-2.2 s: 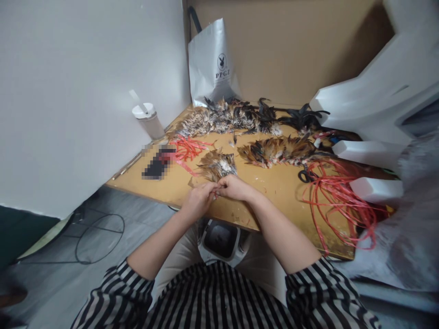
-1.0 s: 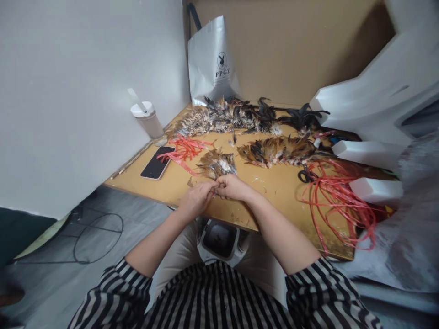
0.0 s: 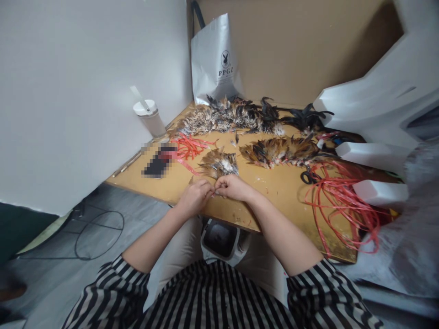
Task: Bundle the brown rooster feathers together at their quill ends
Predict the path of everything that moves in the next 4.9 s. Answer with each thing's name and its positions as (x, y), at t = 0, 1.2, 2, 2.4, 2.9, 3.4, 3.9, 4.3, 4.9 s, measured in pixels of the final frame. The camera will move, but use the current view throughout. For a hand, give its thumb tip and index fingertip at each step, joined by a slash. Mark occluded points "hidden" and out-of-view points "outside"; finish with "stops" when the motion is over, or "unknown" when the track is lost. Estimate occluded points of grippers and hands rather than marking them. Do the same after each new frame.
left hand: (213, 191)/(214, 193) (210, 190)/(211, 191) (210, 190)/(212, 192) (209, 190)/(211, 191) (209, 192)/(211, 192) (209, 191)/(211, 192) (208, 191)/(210, 192) (206, 191)/(209, 192) (206, 197)/(209, 199)

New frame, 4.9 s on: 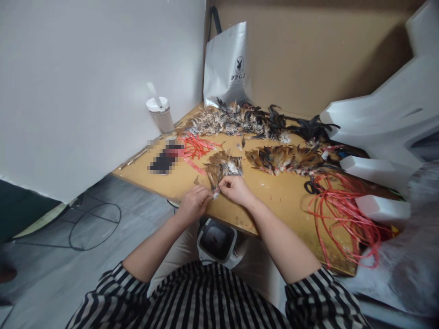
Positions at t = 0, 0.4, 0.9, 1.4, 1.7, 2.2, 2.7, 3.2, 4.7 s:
tied bundle of brown rooster feathers: (216, 177) (219, 174) (233, 165) (254, 153) (257, 150) (252, 153) (252, 150) (253, 150) (299, 147)
left hand: (211, 198)/(214, 199) (210, 188)/(207, 189) (227, 180)/(225, 178) (252, 165)/(247, 163) (256, 161)/(251, 160) (250, 161)/(245, 162) (251, 160)/(246, 160) (251, 163)/(247, 161) (248, 166)/(250, 162)
right hand: (222, 188)/(220, 190) (225, 175)/(226, 179) (234, 173)/(234, 174) (251, 159)/(254, 166) (255, 158)/(258, 162) (250, 162)/(253, 162) (252, 158)/(255, 161) (253, 157)/(254, 161) (298, 157)/(297, 161)

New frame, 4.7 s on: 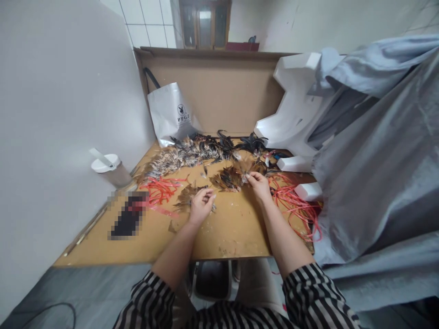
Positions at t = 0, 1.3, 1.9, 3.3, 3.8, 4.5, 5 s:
small bunch of brown feathers with grey down: hidden hidden hidden hidden (214, 197) (205, 194) (205, 196)
left hand: (213, 196)/(214, 192) (226, 209)/(229, 207) (215, 200)/(209, 211) (193, 201)/(193, 205) (198, 195)/(199, 196) (202, 201)/(201, 198) (201, 204)/(202, 202)
right hand: (247, 176)/(247, 178) (233, 185)/(230, 187) (205, 190)/(206, 197) (215, 195)/(216, 199) (219, 202)/(219, 204) (206, 200)/(208, 199) (205, 202)/(205, 200)

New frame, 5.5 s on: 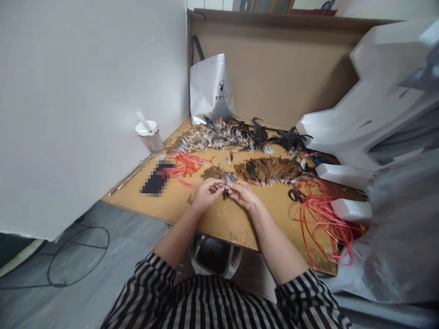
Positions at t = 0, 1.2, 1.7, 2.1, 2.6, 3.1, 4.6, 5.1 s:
right hand: (228, 185)/(227, 185) (229, 183)/(231, 186) (227, 184)/(229, 188) (227, 184)/(230, 189) (226, 184)/(227, 189) (227, 186)/(227, 188) (226, 191)/(225, 195) (232, 181)/(232, 185)

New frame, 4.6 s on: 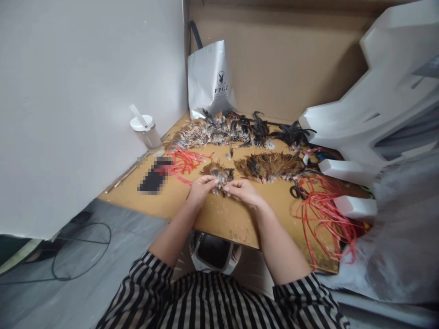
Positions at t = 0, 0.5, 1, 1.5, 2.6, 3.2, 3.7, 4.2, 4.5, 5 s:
right hand: (225, 189)/(225, 193) (232, 179)/(232, 183) (227, 184)/(227, 187) (227, 181)/(228, 182) (227, 179)/(227, 181) (228, 178)/(228, 180) (226, 179)/(227, 181) (226, 180)/(225, 178) (224, 181)/(225, 182) (224, 183)/(225, 184)

